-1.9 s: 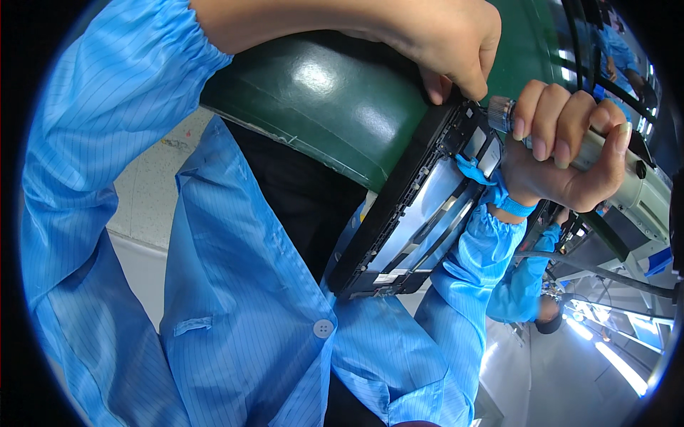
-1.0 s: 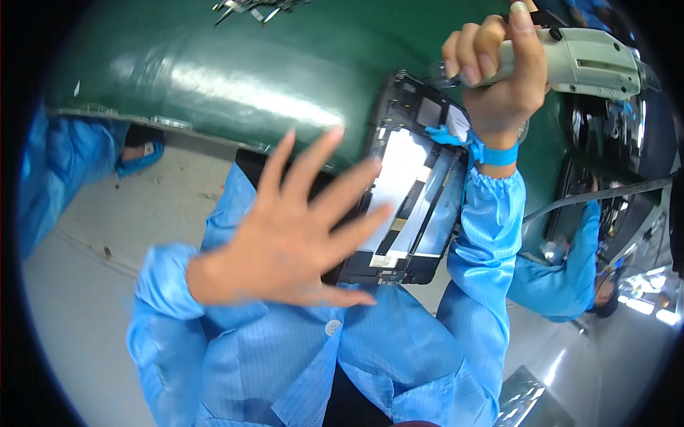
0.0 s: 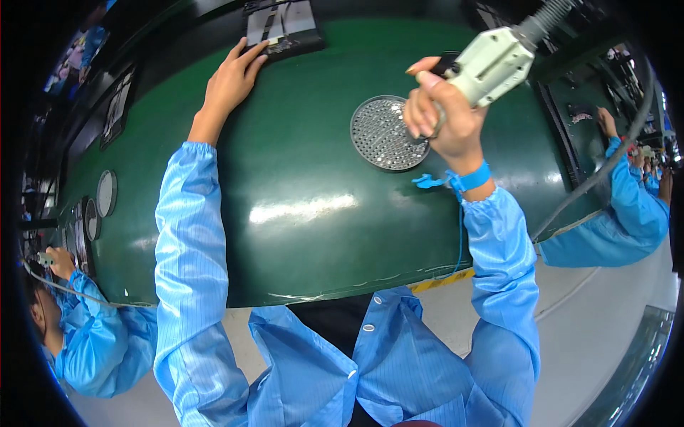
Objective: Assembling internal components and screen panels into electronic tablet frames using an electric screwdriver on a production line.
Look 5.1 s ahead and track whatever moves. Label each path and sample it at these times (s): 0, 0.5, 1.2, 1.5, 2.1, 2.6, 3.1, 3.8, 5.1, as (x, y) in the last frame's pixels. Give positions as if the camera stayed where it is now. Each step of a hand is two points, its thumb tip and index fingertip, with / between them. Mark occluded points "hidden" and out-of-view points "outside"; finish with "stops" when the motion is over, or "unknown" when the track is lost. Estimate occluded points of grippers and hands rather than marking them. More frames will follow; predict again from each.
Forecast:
pale green electric screwdriver: (483, 70) (438, 58) (442, 58) (440, 58) (520, 16) (568, 75) (496, 47) (505, 56) (500, 54)
black tablet frame with silver panels: (282, 23) (157, 66) stops
left hand: (263, 57)/(265, 41) (276, 135)/(280, 123) (279, 144)/(283, 134) (280, 143)/(283, 134) (285, 144)/(284, 135) (288, 146)/(288, 137) (359, 167)/(361, 145) (397, 158)/(397, 123) (264, 130)/(276, 79)
right hand: (424, 74)/(414, 73) (386, 64)/(375, 64) (387, 69)/(378, 69) (385, 69)/(373, 65) outside/(458, 24) (535, 51)/(522, 26) (446, 45)/(423, 27) (453, 54)/(430, 34) (438, 54)/(422, 36)

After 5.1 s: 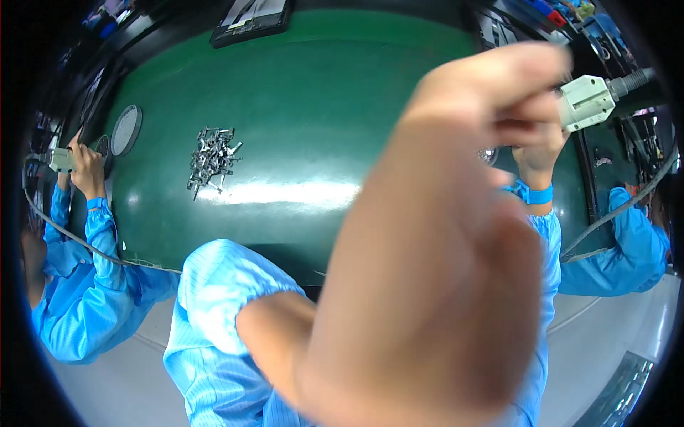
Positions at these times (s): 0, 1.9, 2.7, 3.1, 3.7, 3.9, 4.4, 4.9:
pale green electric screwdriver: (577, 105) (582, 118) (572, 117) (583, 128) (577, 138) (568, 138) (563, 126) (563, 129)
black tablet frame with silver panels: (497, 30) (497, 30) (497, 30) (471, 40) (461, 57) (458, 61) (433, 38) (392, 132)
left hand: (434, 99)/(451, 62) (467, 155)/(454, 113) (464, 146)/(461, 109) (456, 10)/outside (461, 15)/(439, 16) (443, 19)/(429, 19) (421, 6)/(416, 12) (358, 123)/(317, 121)
right hand: (533, 89)/(520, 69) (544, 105)/(531, 83) (539, 107)/(529, 85) (539, 112)/(534, 95) (545, 126)/(530, 97) (535, 122)/(525, 100) (519, 115)/(523, 103) (526, 117)/(520, 96)

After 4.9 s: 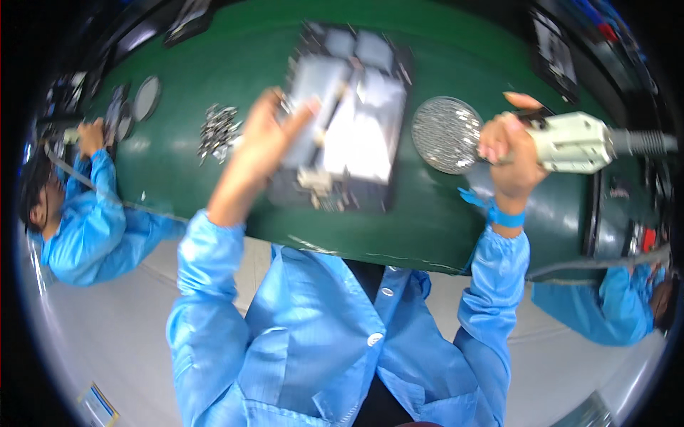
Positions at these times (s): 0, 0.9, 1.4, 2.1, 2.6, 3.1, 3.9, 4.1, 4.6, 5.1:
pale green electric screwdriver: (561, 143) (572, 154) (566, 147) (564, 140) (562, 144) (557, 154) (466, 67) (379, 41) (347, 46) (347, 50)
black tablet frame with silver panels: (344, 117) (354, 187) stops
small metal bracket: hidden hidden hidden (287, 98) (323, 99) (330, 106) (338, 105) (343, 112) stops
left hand: (317, 105)/(291, 99) (261, 109)/(245, 106) (261, 101)/(246, 102) (285, 84)/(301, 93) (320, 83)/(324, 77) (325, 105)/(333, 97) (324, 105)/(334, 103) (329, 109)/(342, 108) stops
right hand: (512, 118)/(510, 92) (543, 130)/(536, 100) (524, 123)/(520, 95) (519, 117)/(515, 89) (520, 118)/(517, 91) (517, 131)/(518, 105) (416, 56)/(396, 46) (337, 43)/(320, 47) (333, 41)/(309, 47) (333, 43)/(312, 48)

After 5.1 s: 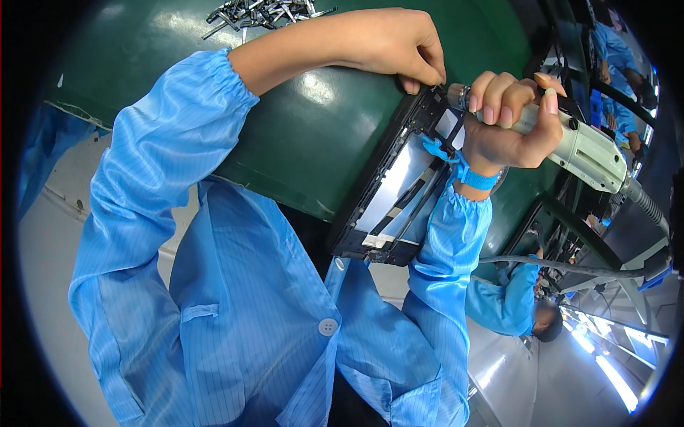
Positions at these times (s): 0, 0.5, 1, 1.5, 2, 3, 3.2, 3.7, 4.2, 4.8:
pale green electric screwdriver: (572, 144) (572, 131) (574, 134) (567, 117) (572, 229) (553, 221) (551, 229) (547, 225) (549, 231) (552, 232)
black tablet frame with silver panels: (398, 181) (398, 181) (398, 181) (398, 181) (486, 64) (552, 4) (552, 4) (552, 4) hidden hidden
black tablet frame with silver panels: (600, 171) (600, 171) (600, 171) (600, 171) (600, 171) (527, 24) (539, 56) (549, 49) (450, 163) (442, 172)
left hand: (435, 82)/(438, 80) (447, 82)/(439, 83) (439, 84)/(441, 85) (371, 261)/(398, 213) (400, 94)/(444, 43) (528, 31)/outside (545, 48)/(516, 20) (570, 39)/(554, 30) (362, 172)/(343, 161) outside
right hand: (561, 107)/(535, 67) (547, 81)/(514, 84) (547, 78)/(515, 102) (546, 75)/(516, 64) (570, 199)/(574, 186) (547, 203)/(551, 195) (546, 204)/(550, 196) (540, 200)/(545, 193) (544, 204)/(549, 190) (545, 206)/(551, 193)

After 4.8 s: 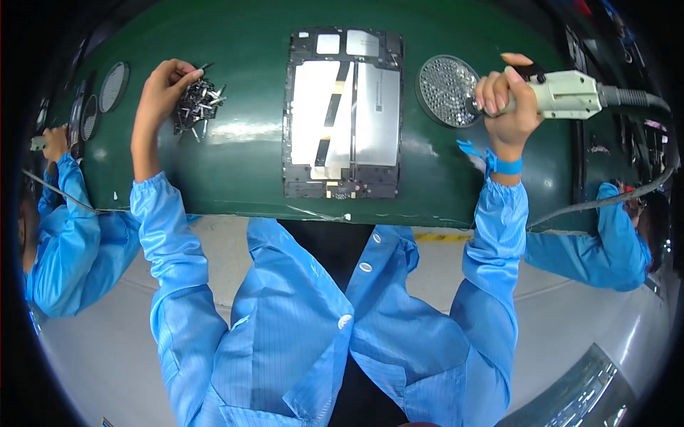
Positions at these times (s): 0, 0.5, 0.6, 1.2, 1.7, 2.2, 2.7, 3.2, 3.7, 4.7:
pale green electric screwdriver: (553, 95) (555, 100) (553, 99) (553, 95) (540, 92) (540, 93) (538, 93) outside outside outside
small metal bracket: (203, 68) (317, 28) (314, 23) (314, 25) (315, 27) (317, 28) (318, 30) (340, 46) (335, 45) (333, 46)
left hand: (199, 73)/(193, 72) (308, 28)/(309, 29) (307, 25)/(307, 28) (304, 29)/(305, 24) (298, 31)/(303, 28) (294, 33)/(300, 32) (313, 27)/(314, 26) (328, 44)/(337, 42) stops
right hand: (515, 74)/(506, 56) (520, 78)/(505, 55) (516, 77)/(505, 56) (515, 76)/(499, 49) (503, 76)/(487, 56) (501, 76)/(483, 61) (507, 75)/(486, 50) outside outside outside

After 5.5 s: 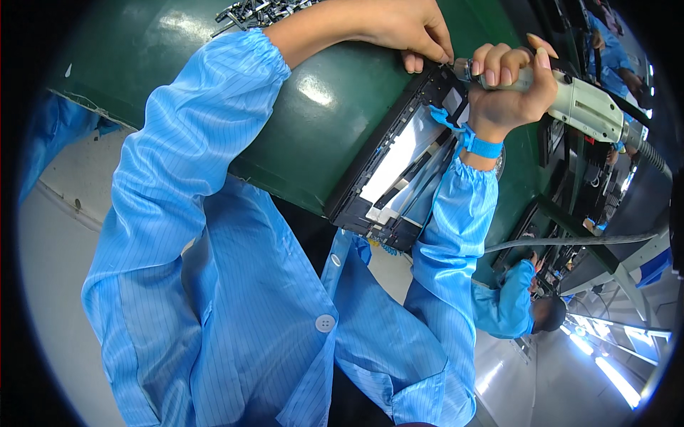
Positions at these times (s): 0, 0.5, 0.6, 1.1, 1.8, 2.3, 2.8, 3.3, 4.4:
pale green electric screwdriver: (569, 101) (564, 82) (565, 83) (562, 80) (580, 178) (550, 207) (544, 191) (536, 172) (542, 186)
black tablet frame with silver panels: (406, 158) (406, 158) (406, 158) (406, 158) (449, 55) outside hidden hidden hidden
left hand: (446, 58)/(448, 63) (446, 60)/(446, 66) (446, 59)/(446, 65) (450, 48)/(442, 41) (383, 75)/(429, 39) outside (415, 41)/(414, 35) (427, 41)/(426, 38) (463, 25)/(485, 15)
right hand: (548, 59)/(521, 32) (532, 38)/(508, 58) (534, 40)/(508, 58) (533, 35)/(520, 28) (575, 148)/(574, 129) (544, 178)/(547, 166) (527, 157)/(525, 140) (517, 144)/(514, 125) (529, 156)/(532, 127)

